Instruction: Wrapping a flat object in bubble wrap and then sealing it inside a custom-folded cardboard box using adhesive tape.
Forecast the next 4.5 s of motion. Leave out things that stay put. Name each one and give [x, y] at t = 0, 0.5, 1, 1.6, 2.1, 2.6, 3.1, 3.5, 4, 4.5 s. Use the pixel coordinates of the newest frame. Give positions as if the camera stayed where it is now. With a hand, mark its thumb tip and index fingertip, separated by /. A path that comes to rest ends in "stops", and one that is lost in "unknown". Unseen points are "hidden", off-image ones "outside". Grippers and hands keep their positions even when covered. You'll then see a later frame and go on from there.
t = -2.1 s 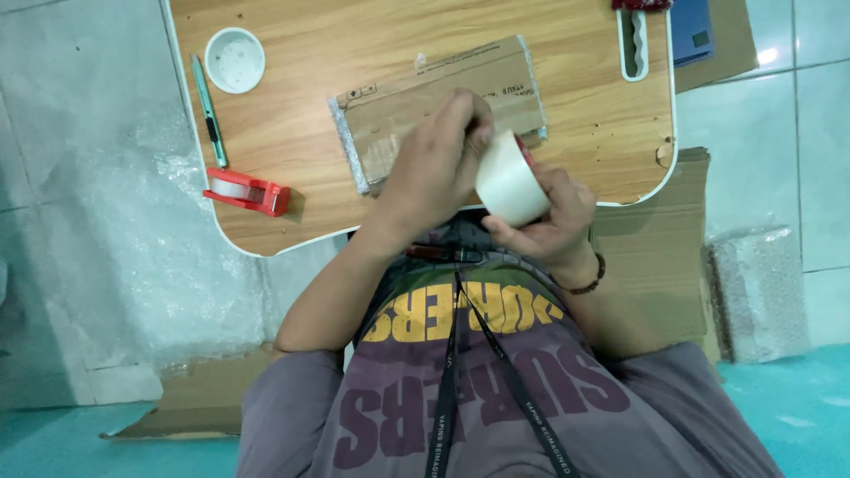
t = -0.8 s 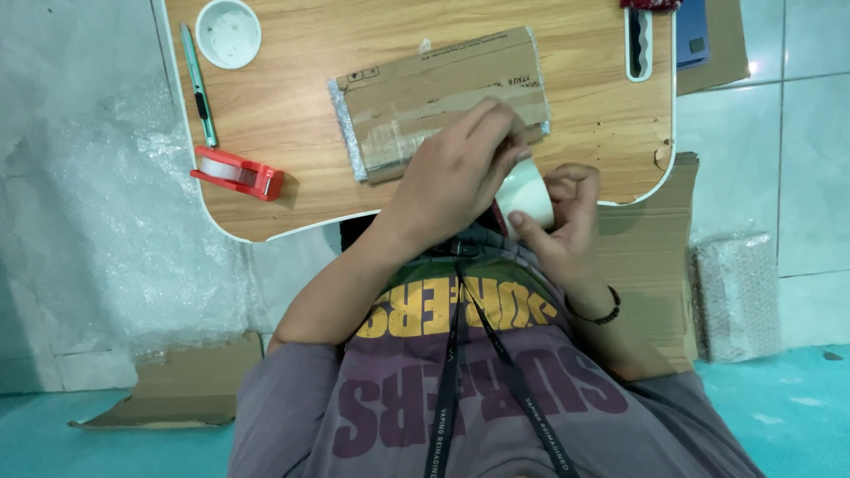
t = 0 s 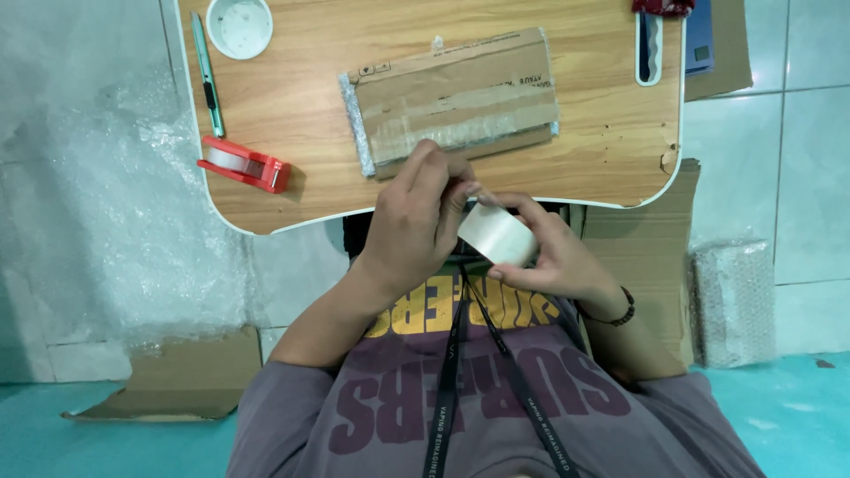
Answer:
clear packing tape roll with red core: [498, 235] [498, 239] [521, 227] [517, 216] [492, 230] [482, 233] [468, 249] [469, 267] [557, 204] [598, 149]
green utility knife: [207, 76] [207, 76] [207, 76] [207, 76] [207, 76] [207, 76] [207, 76] [207, 76] [207, 76] [200, 13]
left hand: [478, 178]/[469, 184] [469, 176]/[465, 180] [528, 103]/[519, 102] [539, 107]/[533, 102] [485, 98]/[477, 98] [467, 91]/[457, 90] [481, 100]/[469, 95] [481, 95]/[477, 53] [233, 91]/[208, 90] [206, 57]/[197, 38]
right hand: [489, 276]/[484, 201] [498, 270]/[486, 201] [526, 230]/[515, 180] [524, 219]/[523, 174] [492, 245]/[488, 184] [495, 251]/[505, 160] [482, 269]/[468, 153] [487, 278]/[453, 143] [565, 214]/[641, 69] [582, 159]/[673, 78]

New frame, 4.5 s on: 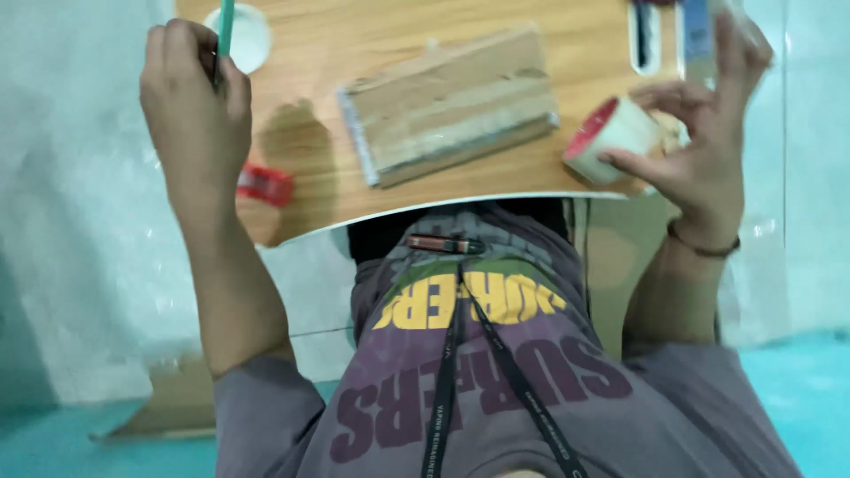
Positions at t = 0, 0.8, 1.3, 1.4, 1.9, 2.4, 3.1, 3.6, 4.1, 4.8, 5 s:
clear packing tape roll with red core: [612, 142] [636, 150] [622, 147] [620, 154] [642, 145] [622, 147] [641, 133] stops
green utility knife: [226, 33] [641, 119] [575, 81] [533, 77] [340, 44] [330, 48] [321, 64] stops
cut strip of clear tape: hidden hidden [694, 38] [675, 65] [670, 48] [585, 48] [489, 173] [499, 160] [528, 143] [520, 145] [519, 146]
left hand: [231, 74]/[223, 56] [601, 136]/[622, 86] [535, 100]/[533, 100] [506, 93]/[502, 87] [319, 85]/[321, 55] [314, 85]/[311, 48] [490, 150]/[493, 127] [490, 127]/[482, 125] [525, 99]/[517, 88] [523, 97]/[512, 89] [522, 100]/[511, 93]
right hand: [597, 154]/[686, 68] [595, 169]/[689, 33] [595, 170]/[700, 24] [596, 170]/[702, 26] [611, 165]/[690, 11] [569, 148]/[594, 15] [496, 182]/[518, 139] [505, 193]/[528, 152] [533, 177]/[564, 148] [530, 170]/[559, 146] [529, 168]/[557, 143]

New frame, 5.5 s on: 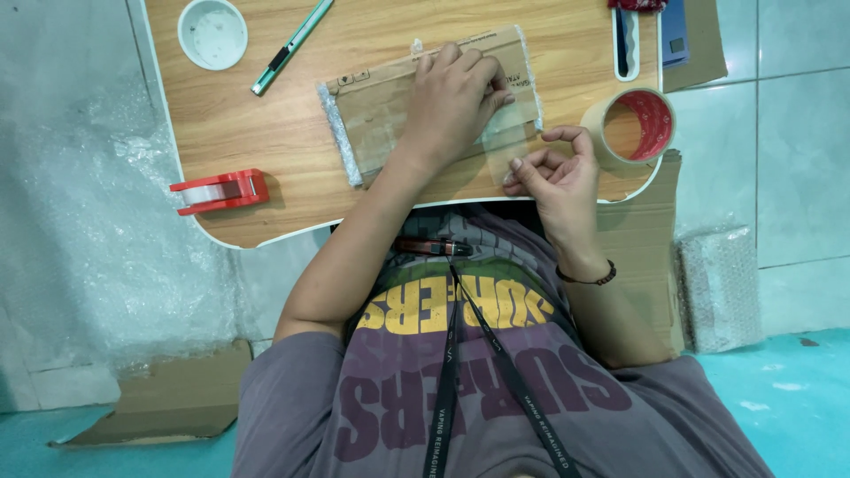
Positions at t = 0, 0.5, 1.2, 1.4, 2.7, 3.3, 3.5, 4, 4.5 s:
left hand: [510, 93]/[495, 85] [509, 93]/[496, 90] [511, 93]/[496, 86] [511, 94]/[496, 86] [509, 85]/[480, 28] [517, 75]/[473, 31] [505, 72]/[469, 32] [488, 107]/[478, 30] [509, 88]/[487, 27]

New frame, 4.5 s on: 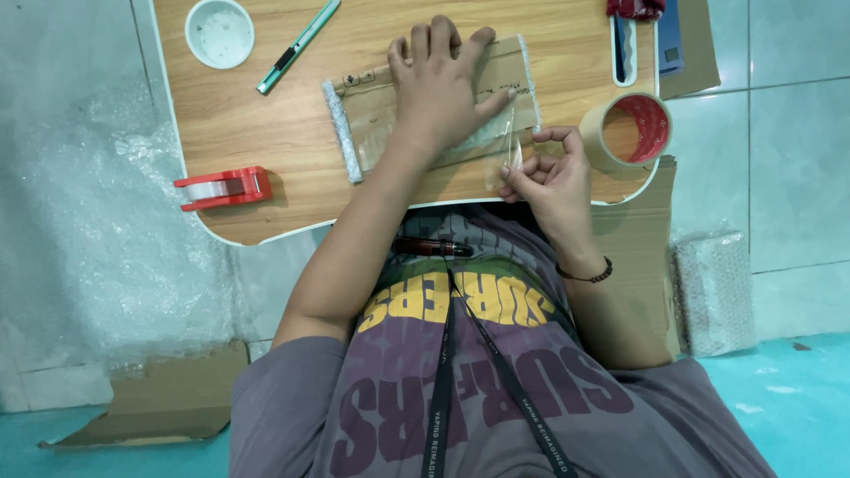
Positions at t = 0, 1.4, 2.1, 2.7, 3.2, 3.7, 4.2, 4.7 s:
flat cardboard package with bubble wrap: [432, 108] [436, 104] [444, 97] [451, 82] [451, 58] [454, 28] [456, 21] [427, 16]
cut strip of clear tape: [501, 141] [499, 137] [511, 127] [520, 99] [510, 57] hidden hidden hidden
left hand: [508, 91]/[486, 31] [455, 142]/[474, 100] [458, 127]/[472, 85] [473, 103]/[469, 58] [470, 75]/[456, 42] [464, 30]/[456, 19] [507, 50]/[444, 24] [463, 1]/outside
right hand: [506, 172]/[538, 138] [518, 170]/[540, 140] [523, 152]/[517, 152] [522, 126]/[519, 118] [509, 74]/[534, 48] [502, 27]/[538, 6] [497, 30]/[540, 1] outside

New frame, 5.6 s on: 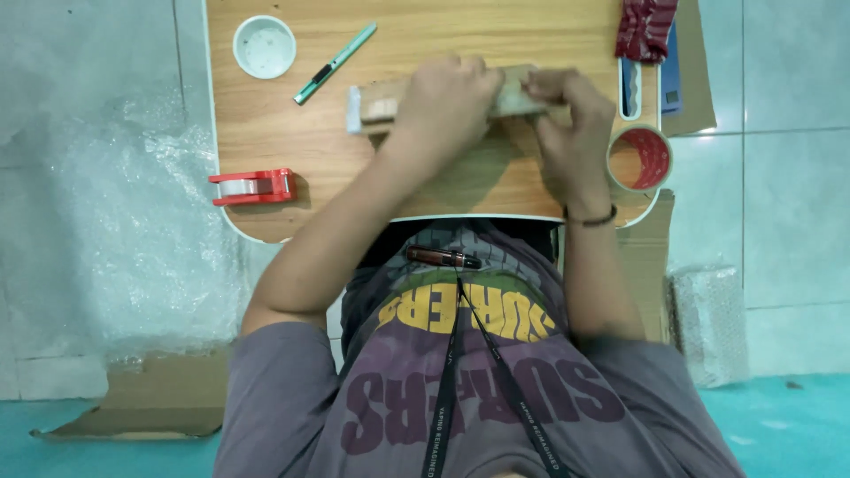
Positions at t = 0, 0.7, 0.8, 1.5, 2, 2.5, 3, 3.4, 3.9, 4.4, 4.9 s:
clear packing tape roll with red core: [637, 159] [637, 159] [637, 159] [637, 159] [637, 159] [637, 159] [637, 159] [656, 166] [576, 208] [551, 217] [533, 219]
flat cardboard package with bubble wrap: [458, 100] [450, 131] stops
left hand: [479, 96]/[478, 82] [484, 177]/[467, 136] [482, 176]/[466, 137] [482, 179]/[469, 137] [483, 177]/[469, 138] [483, 179]/[467, 137] [485, 177]/[467, 143] [487, 188]/[490, 171] [567, 244]/[572, 169] [526, 198]/[536, 183] [506, 185]/[515, 185]
right hand: [526, 111]/[527, 92] [509, 166]/[509, 160] [509, 168]/[507, 158] [498, 215]/[495, 208] [518, 211]/[521, 233] [517, 212]/[513, 230] [619, 216]/[613, 218] [605, 193]/[694, 127] [545, 246]/[602, 164] [531, 251]/[584, 166] [508, 257]/[549, 187]

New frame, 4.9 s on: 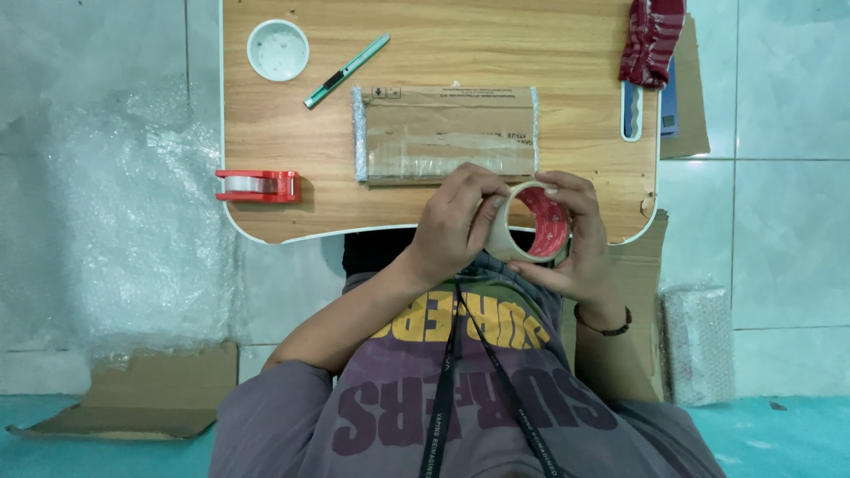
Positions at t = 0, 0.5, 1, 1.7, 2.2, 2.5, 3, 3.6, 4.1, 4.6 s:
clear packing tape roll with red core: [529, 222] [529, 209] [536, 198] [494, 258] [493, 278] [497, 274] [507, 249] [483, 294] [442, 266] [436, 248]
left hand: [502, 190]/[510, 190] [502, 175]/[513, 155] [512, 162]/[522, 161] [472, 233]/[470, 225] [478, 244]/[476, 245] [478, 244]/[474, 249] [483, 231]/[476, 234] [467, 225]/[461, 225] [424, 171]/[418, 168] [432, 137]/[426, 133]
right hand: [502, 261]/[542, 194] [502, 250]/[528, 222] [514, 247]/[545, 228] [497, 303]/[507, 277] [481, 314]/[483, 231] [488, 311]/[495, 231] [488, 282]/[507, 214] [476, 315]/[456, 259] [443, 276]/[437, 221] [442, 246]/[439, 201]

